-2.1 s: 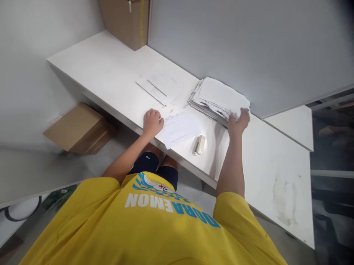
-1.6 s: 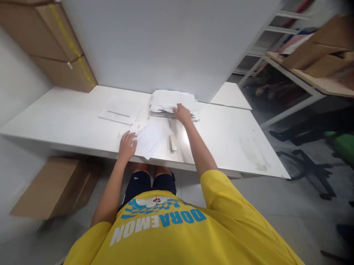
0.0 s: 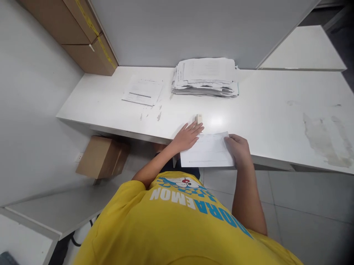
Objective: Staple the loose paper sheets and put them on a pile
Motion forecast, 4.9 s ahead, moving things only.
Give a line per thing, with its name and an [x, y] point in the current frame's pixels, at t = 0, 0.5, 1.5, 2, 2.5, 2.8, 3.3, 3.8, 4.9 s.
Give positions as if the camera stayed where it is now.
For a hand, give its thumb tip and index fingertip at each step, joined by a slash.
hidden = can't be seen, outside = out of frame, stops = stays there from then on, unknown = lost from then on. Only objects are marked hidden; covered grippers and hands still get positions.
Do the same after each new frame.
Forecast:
cream stapler: [199, 121] [198, 125] [197, 128] stops
bluish-white paper sheets: [206, 150] [209, 147] [202, 76] [206, 79] [201, 74] [208, 73] stops
printed form with dark stripe: [140, 96] [140, 96] [140, 96] [138, 105] [138, 103] [139, 106] [162, 134] [190, 152] [208, 150]
left hand: [199, 140]/[205, 130] [196, 143]/[203, 134] [153, 114]/[151, 104] [147, 116]/[152, 110] [147, 113]/[151, 109] [148, 115]/[153, 111] [173, 144]/[172, 145] [202, 171]/[205, 167] [189, 138]/[193, 127]
right hand: [226, 141]/[224, 141] [227, 138]/[226, 138] [224, 71]/[221, 72] [220, 76]/[228, 72] [210, 79]/[224, 71] unknown

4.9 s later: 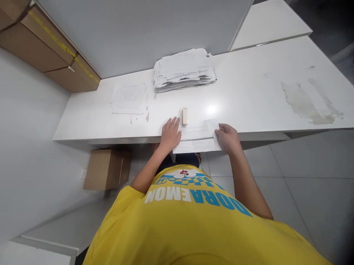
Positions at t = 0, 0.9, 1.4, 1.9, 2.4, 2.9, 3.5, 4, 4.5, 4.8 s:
printed form with dark stripe: [196, 137] [198, 139] [186, 93] [177, 72] [179, 70] [178, 68] [179, 62] stops
white lightly printed form: hidden hidden hidden [125, 107] [125, 107] [125, 107] [127, 109] [139, 111] [183, 141] [197, 135]
left hand: [179, 130]/[180, 119] [181, 128]/[184, 118] [153, 128]/[149, 116] [142, 157]/[144, 148] [138, 142]/[144, 137] [143, 125]/[138, 119] [140, 116]/[142, 118] [150, 121]/[152, 123] [187, 158]/[183, 153] [185, 127]/[189, 125]
right hand: [215, 129]/[215, 126] [215, 131]/[214, 131] [209, 84]/[210, 77] [187, 66]/[191, 59] [180, 73]/[190, 68] [181, 66]/[183, 61] [208, 124]/[206, 119] [188, 146]/[185, 143] [195, 138]/[195, 140] [211, 130]/[212, 130]

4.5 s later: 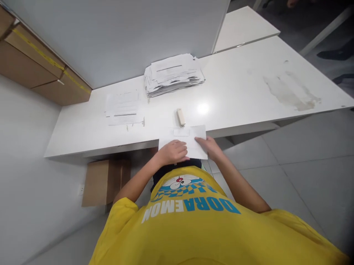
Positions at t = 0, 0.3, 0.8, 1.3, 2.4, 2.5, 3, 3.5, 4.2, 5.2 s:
white lightly printed form: [183, 142] [195, 134] [196, 134] [181, 129] [172, 69] stops
printed form with dark stripe: [124, 116] [124, 116] [124, 116] [124, 116] [129, 115] [129, 116] [185, 132] [202, 136] [202, 129] [196, 85]
left hand: [189, 159]/[184, 154] [182, 128]/[185, 126] [178, 128]/[182, 130] [147, 117]/[146, 113] [139, 122]/[140, 118] [138, 122]/[139, 116] [211, 155]/[209, 151] [188, 129]/[192, 123] [184, 123]/[186, 112] [185, 123]/[174, 108]
right hand: [194, 138]/[193, 140] [207, 128]/[209, 128] [205, 126]/[206, 129] [198, 119]/[197, 124] [220, 87]/[218, 78] [231, 97]/[229, 91] [201, 140]/[201, 142] [212, 131]/[211, 132] [211, 125]/[210, 124] [198, 73]/[200, 73]

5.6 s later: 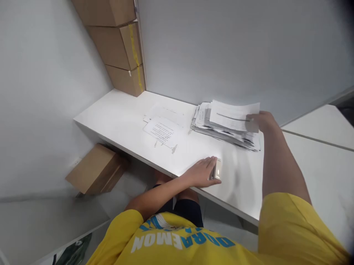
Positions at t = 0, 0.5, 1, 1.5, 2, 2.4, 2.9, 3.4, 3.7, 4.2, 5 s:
cream stapler: [216, 170] [216, 173] [218, 169] [218, 169] [218, 169] [218, 169] [217, 164] [214, 162] [216, 167] stops
sheets with lines of black text: [162, 131] [162, 131] [162, 135] [161, 144] [205, 193] [223, 204] [235, 202] [234, 201] [253, 189] [237, 117] [238, 120]
left hand: [223, 185]/[218, 159] [224, 186]/[220, 162] [172, 150]/[167, 140] [165, 155]/[166, 153] [219, 233]/[217, 220] [208, 204]/[208, 185] [218, 187]/[224, 176] [219, 187]/[225, 176] [197, 155]/[204, 150] [193, 155]/[200, 152] [172, 161]/[172, 154]
right hand: [246, 118]/[248, 117] [261, 146]/[280, 137] [242, 218]/[234, 203] [192, 202]/[185, 197] [218, 201]/[211, 198] [237, 205]/[234, 204] [253, 207]/[247, 204] [254, 207]/[245, 205] [291, 193]/[282, 192] [255, 124]/[260, 115] [276, 211]/[278, 204]

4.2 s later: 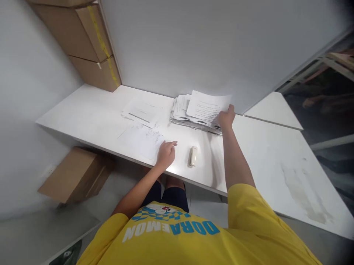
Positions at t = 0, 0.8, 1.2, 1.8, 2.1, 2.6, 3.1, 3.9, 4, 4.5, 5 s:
sheets with blue handwriting: [141, 140] [142, 140] [138, 141] [138, 140] [138, 140] [188, 186] [202, 186] [209, 181] [208, 180] [211, 179] [214, 167]
left hand: [172, 147]/[178, 143] [154, 155]/[153, 148] [147, 151]/[146, 145] [148, 153]/[146, 144] [145, 150]/[146, 143] [185, 194]/[184, 192] [192, 202]/[195, 188] [189, 169]/[196, 162] [188, 168]/[196, 162] [188, 169]/[196, 162] [178, 161]/[182, 154]
right hand: [222, 113]/[226, 105] [238, 184]/[240, 178] [233, 181]/[234, 177] [226, 178]/[224, 173] [225, 177]/[222, 173] [202, 198]/[195, 192] [224, 189]/[223, 188] [230, 184]/[227, 180] [230, 183]/[227, 180] [231, 187]/[229, 177] [229, 155]/[221, 153]

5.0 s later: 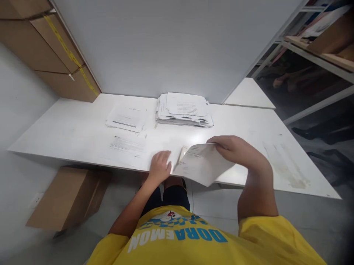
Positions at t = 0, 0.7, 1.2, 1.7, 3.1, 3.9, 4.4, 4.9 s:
sheets with blue handwriting: [204, 163] [189, 107] stops
white sheets with fine print: [126, 147] [126, 147] [131, 148] [121, 150] [202, 178] [201, 170] [201, 172] [204, 179]
left hand: [170, 162]/[173, 155] [182, 169]/[184, 157] [144, 160]/[137, 148] [125, 149]/[125, 140] [194, 157]/[194, 146] [193, 155]/[189, 144] [195, 156]/[190, 145] [153, 148]/[148, 139]
right hand: [215, 148]/[207, 147] [205, 111]/[211, 108] [229, 158]/[218, 157] unknown

